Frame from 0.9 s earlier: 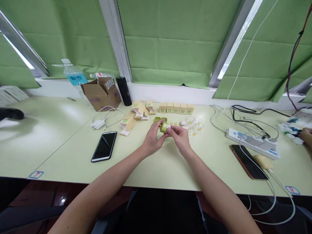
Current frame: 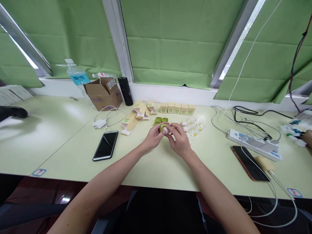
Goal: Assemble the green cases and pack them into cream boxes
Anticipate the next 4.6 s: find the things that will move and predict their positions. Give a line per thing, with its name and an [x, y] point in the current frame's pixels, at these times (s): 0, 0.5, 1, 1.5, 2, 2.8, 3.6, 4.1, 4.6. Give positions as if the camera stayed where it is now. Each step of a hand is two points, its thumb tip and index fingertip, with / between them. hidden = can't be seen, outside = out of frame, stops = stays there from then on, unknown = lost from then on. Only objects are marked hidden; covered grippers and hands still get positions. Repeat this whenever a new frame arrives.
green case base: [163, 128] [163, 129] [163, 128] [164, 128] [160, 123] [157, 121] [159, 121] [152, 118] [153, 118]
small white cylindrical insert: [165, 131] [165, 130] [164, 130] [165, 130] [164, 125] [162, 122] [163, 122] [156, 118] [158, 119]
clear plastic case lid: hidden hidden hidden hidden hidden hidden hidden [165, 133] [158, 139]
left hand: [168, 130]/[170, 124] [169, 132]/[170, 123] [166, 131]/[168, 125] [167, 134]/[169, 125] [161, 128]/[163, 120] [161, 127]/[160, 118] [161, 127]/[161, 118] [156, 123]/[153, 114] [157, 124]/[155, 114]
right hand: [167, 132]/[164, 126] [168, 133]/[163, 127] [165, 134]/[165, 123] [167, 134]/[165, 123] [172, 129]/[172, 119] [200, 135]/[195, 134] [186, 119]/[186, 124] [167, 134]/[162, 131] [164, 143]/[159, 129]

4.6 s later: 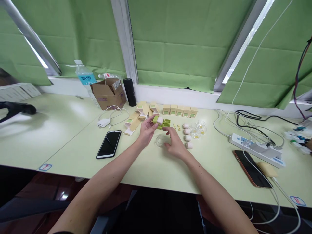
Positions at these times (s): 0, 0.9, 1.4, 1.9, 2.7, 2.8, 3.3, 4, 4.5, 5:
green case base: [156, 120] [161, 121] [164, 125] [166, 126] [173, 128] [173, 127] [171, 126] [166, 139] [166, 142] [166, 142]
small white cylindrical insert: [160, 120] [163, 123] [166, 126] [168, 128] hidden hidden hidden hidden hidden hidden
clear plastic case lid: [160, 140] [170, 130] [169, 129] [169, 129] [170, 131] [169, 130] [169, 130] [163, 144] stops
left hand: [159, 125]/[158, 116] [162, 128]/[160, 116] [164, 130]/[164, 119] [165, 133]/[166, 122] [169, 133]/[168, 125] [169, 133]/[168, 125] [167, 131]/[167, 123] [153, 126]/[156, 121] [152, 121]/[155, 119] [155, 121]/[156, 120]
right hand: [165, 144]/[161, 130] [171, 128]/[172, 123] [169, 132]/[170, 124] [168, 133]/[169, 125] [166, 132]/[174, 124] [166, 132]/[173, 125] [168, 132]/[171, 125] [164, 147]/[163, 136] [173, 147]/[168, 140] [173, 147]/[166, 139]

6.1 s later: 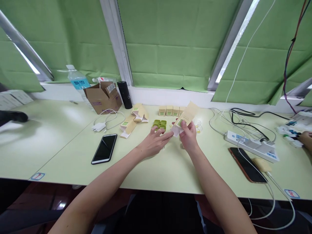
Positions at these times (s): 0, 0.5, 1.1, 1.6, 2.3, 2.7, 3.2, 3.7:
cream box with green label: [185, 118] [165, 124] [159, 125] [159, 125] [162, 126] [160, 126] [158, 125] [157, 126]
left hand: [161, 140]/[172, 139] [164, 134]/[160, 126] [157, 128]/[158, 123] [161, 133]/[160, 119] [160, 139]/[162, 119] [162, 138]/[160, 117] [160, 133]/[158, 118] [159, 133]/[157, 119]
right hand: [182, 121]/[182, 116] [166, 130]/[170, 120] [166, 132]/[163, 124] [165, 132]/[164, 121] [167, 129]/[167, 120] [165, 131]/[165, 120] [164, 133]/[163, 121] [163, 134]/[162, 122]

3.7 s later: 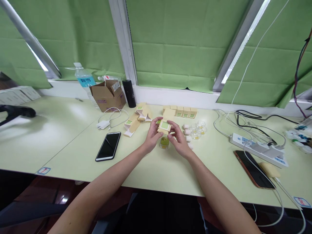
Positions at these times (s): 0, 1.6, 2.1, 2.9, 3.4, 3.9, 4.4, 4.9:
cream box with green label: [165, 125] [167, 125] [166, 125] [168, 125] [164, 120] [156, 122] [153, 135] [156, 135]
left hand: [164, 133]/[162, 119] [168, 134]/[163, 121] [167, 133]/[162, 121] [166, 132]/[164, 123] [167, 132]/[161, 117] [156, 129]/[156, 117] [148, 137]/[155, 129] [151, 139]/[153, 123]
right hand: [167, 134]/[167, 122] [168, 133]/[168, 122] [168, 133]/[167, 123] [169, 131]/[168, 123] [167, 137]/[159, 128] [165, 142]/[165, 138] [167, 141]/[165, 141] [166, 142]/[167, 138]

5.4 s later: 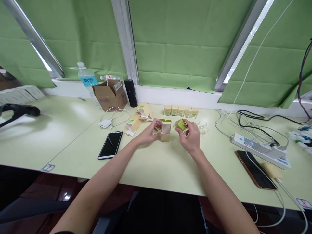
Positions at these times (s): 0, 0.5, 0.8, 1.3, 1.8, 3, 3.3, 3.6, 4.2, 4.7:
green case base: [181, 125] [170, 132] [172, 133] [173, 133] [172, 134] [170, 136] [169, 137] [169, 137] hidden hidden
clear plastic case lid: [178, 128] [166, 133] [169, 134] [170, 134] hidden hidden hidden hidden hidden hidden
cream box with green label: [165, 133] [166, 136] [169, 140] stops
left hand: [162, 135]/[161, 126] [167, 139]/[170, 133] [167, 138]/[167, 135] [168, 136]/[168, 128] [168, 137]/[169, 127] [168, 138]/[170, 127] [165, 135]/[167, 129] [164, 132]/[163, 126] [165, 133]/[167, 131] [163, 134]/[166, 134]
right hand: [178, 128]/[180, 120] [168, 136]/[168, 125] [171, 136]/[170, 127] [173, 137]/[171, 132] [171, 138]/[171, 134] [172, 132]/[170, 134] [179, 129]/[177, 133] [178, 133]/[175, 138] [175, 136]/[176, 139] [175, 136]/[174, 136]

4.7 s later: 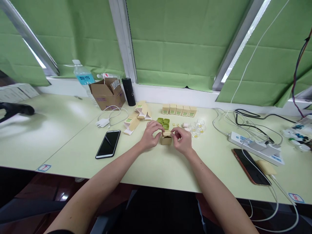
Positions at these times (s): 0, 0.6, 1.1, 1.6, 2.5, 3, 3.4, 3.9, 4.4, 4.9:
cream box with green label: [166, 138] [166, 139] [166, 139] [166, 138] [164, 137] [173, 127] [192, 113] [191, 116] stops
left hand: [161, 132]/[163, 133] [160, 137]/[162, 139] [159, 135]/[163, 137] [156, 134]/[158, 138] [154, 134]/[156, 137] stops
right hand: [173, 135]/[172, 135] [172, 138]/[171, 142] [173, 136]/[172, 142] [176, 134]/[172, 136] [167, 138]/[169, 134] [173, 129]/[174, 123] [194, 114]/[192, 107] [197, 118]/[193, 113] [194, 120]/[192, 121] [195, 120]/[192, 121]

